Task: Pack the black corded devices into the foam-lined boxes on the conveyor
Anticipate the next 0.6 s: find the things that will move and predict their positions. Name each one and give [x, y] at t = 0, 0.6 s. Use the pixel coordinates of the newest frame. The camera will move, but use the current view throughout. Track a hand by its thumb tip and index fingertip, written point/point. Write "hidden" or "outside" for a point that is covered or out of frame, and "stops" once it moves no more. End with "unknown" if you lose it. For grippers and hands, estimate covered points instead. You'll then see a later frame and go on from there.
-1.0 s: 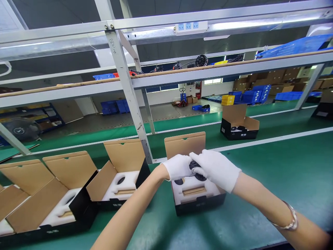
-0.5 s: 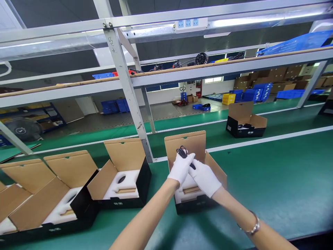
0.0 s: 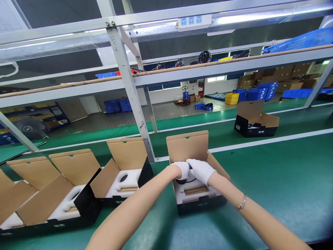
left hand: [190, 177]/[188, 172] [163, 163]/[162, 156]
right hand: [190, 170]/[187, 166] [187, 173]/[187, 177]

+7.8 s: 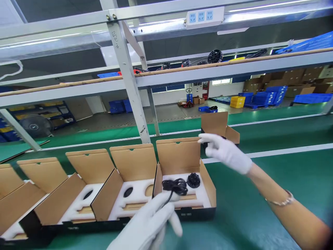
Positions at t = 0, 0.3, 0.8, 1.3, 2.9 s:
black round corded device: [185, 183] [185, 181] [183, 183] [178, 169] [182, 176]
left hand: [176, 202]/[179, 198] [172, 174]/[176, 179] [184, 169]/[187, 168] unknown
right hand: [204, 153]/[200, 139] [188, 184]/[182, 175] [193, 177]/[191, 174] [178, 178]/[177, 177] [170, 183]/[171, 175]

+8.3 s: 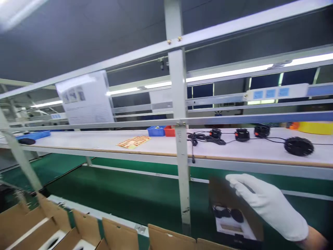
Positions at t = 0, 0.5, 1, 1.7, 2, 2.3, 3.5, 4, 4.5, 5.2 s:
black round corded device: hidden hidden [113, 163] [124, 160] [126, 158] [126, 156] [126, 155] [116, 167] [127, 184] [136, 188]
yellow sheet of red stickers: [134, 142] [122, 145] [125, 146] [138, 146] [139, 143] [143, 141] [144, 141] [153, 140] [154, 142] [154, 142]
right hand: [234, 187]/[226, 182] [127, 154]/[130, 155] [133, 156]/[135, 159] [138, 155]/[142, 156] [141, 154]/[143, 155] [142, 152]/[143, 155] [141, 152]/[142, 154] [146, 144]/[148, 146] [130, 178]/[133, 183] [146, 188]/[149, 188]

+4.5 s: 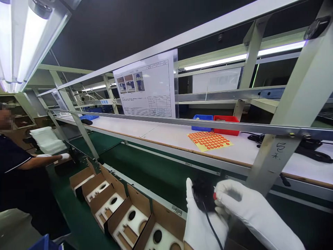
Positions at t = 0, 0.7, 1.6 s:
black round corded device: [204, 194] [220, 204] outside
left hand: [193, 179]/[204, 188] [203, 186]/[219, 190] outside/[270, 227]
right hand: [216, 194]/[215, 197] [232, 206]/[237, 208] outside

